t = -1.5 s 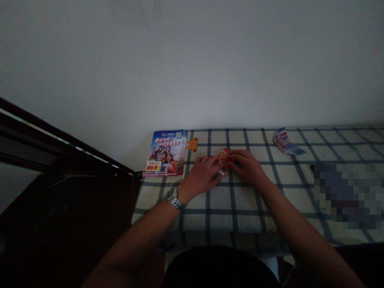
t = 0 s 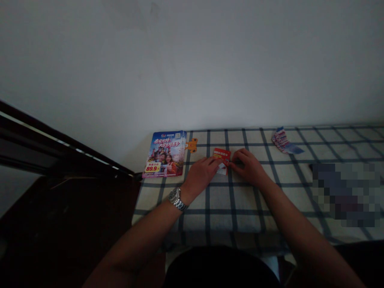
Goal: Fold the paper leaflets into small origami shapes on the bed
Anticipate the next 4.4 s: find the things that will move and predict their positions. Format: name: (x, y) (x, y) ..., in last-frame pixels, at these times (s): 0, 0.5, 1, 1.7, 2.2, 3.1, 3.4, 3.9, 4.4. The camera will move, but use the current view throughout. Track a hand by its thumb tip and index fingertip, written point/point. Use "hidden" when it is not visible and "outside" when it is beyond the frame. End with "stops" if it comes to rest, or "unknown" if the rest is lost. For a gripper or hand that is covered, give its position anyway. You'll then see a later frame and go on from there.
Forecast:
left hand: (219, 169)/(223, 161) (215, 167)/(222, 160) (217, 166)/(220, 160) (208, 163)/(215, 159) (219, 174)/(219, 161) (219, 173)/(221, 163) (220, 171)/(220, 163) (221, 176)/(224, 171) (223, 180)/(226, 175)
right hand: (229, 163)/(232, 163) (224, 169)/(228, 165) (225, 169)/(226, 163) (226, 167)/(224, 161) (228, 168)/(225, 164) (234, 167)/(229, 165) (233, 170)/(229, 165) (237, 162)/(234, 161) (233, 161)/(233, 161)

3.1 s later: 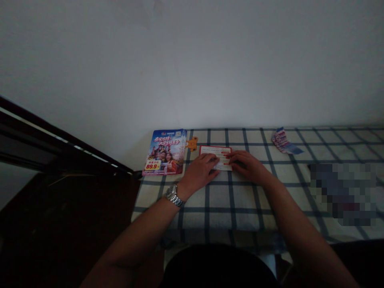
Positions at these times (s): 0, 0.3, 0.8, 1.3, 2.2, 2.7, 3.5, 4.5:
left hand: (219, 172)/(221, 162) (219, 170)/(220, 162) (221, 175)/(224, 170) (222, 178)/(226, 174) (222, 180)/(224, 174) (222, 179)/(224, 173) (223, 181)/(228, 170) (222, 181)/(229, 171)
right hand: (233, 166)/(229, 164) (233, 170)/(228, 164) (237, 162)/(234, 160) (233, 160)/(233, 160) (227, 157)/(229, 156) (228, 157)/(229, 156) (228, 157)/(229, 156) (230, 166)/(223, 165)

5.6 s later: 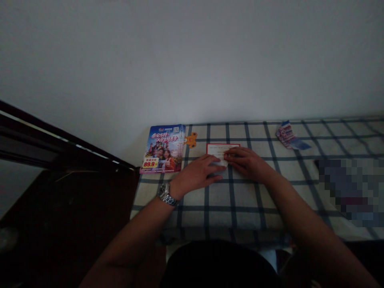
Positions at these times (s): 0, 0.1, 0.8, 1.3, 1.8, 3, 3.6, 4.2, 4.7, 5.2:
right hand: (231, 163)/(223, 160) (231, 164)/(223, 159) (232, 163)/(223, 160) (232, 163)/(223, 160) (231, 161)/(224, 160) (229, 166)/(223, 161) (229, 165)/(229, 162) (230, 165)/(231, 166) (237, 151)/(239, 153) (238, 149)/(241, 151)

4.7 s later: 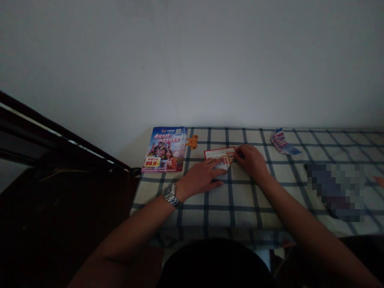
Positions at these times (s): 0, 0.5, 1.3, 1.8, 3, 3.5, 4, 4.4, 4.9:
left hand: (222, 184)/(226, 173) (222, 183)/(226, 174) (223, 183)/(226, 173) (222, 183)/(226, 173) (223, 183)/(227, 174) (218, 177)/(228, 171) (217, 174)/(222, 171) (217, 174)/(220, 171) (215, 176)/(218, 172)
right hand: (236, 154)/(237, 156) (237, 152)/(239, 154) (228, 168)/(228, 169) (236, 153)/(238, 155) (229, 164)/(225, 162) (229, 164)/(224, 163) (229, 165)/(224, 164) (229, 169)/(223, 167) (230, 174)/(223, 172)

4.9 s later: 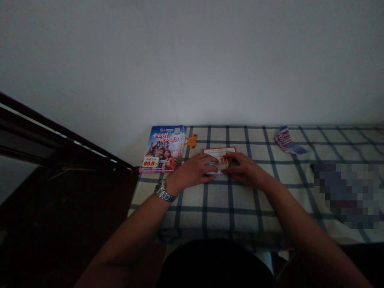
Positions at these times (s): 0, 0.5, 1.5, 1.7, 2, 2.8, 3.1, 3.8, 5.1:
left hand: (215, 177)/(217, 173) (216, 177)/(218, 172) (212, 170)/(216, 165) (212, 174)/(216, 164) (211, 171)/(216, 165) (215, 167)/(214, 166) (216, 165)/(215, 164) (217, 161)/(215, 160) (218, 171)/(223, 164)

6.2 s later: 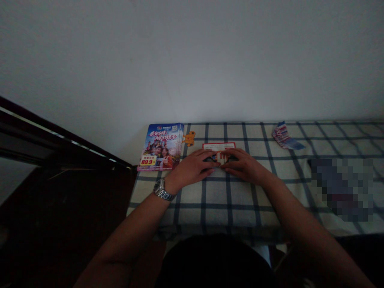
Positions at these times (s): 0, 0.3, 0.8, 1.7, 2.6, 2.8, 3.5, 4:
right hand: (227, 170)/(221, 168) (228, 170)/(221, 168) (228, 168)/(223, 166) (227, 162)/(220, 156) (224, 160)/(220, 153) stops

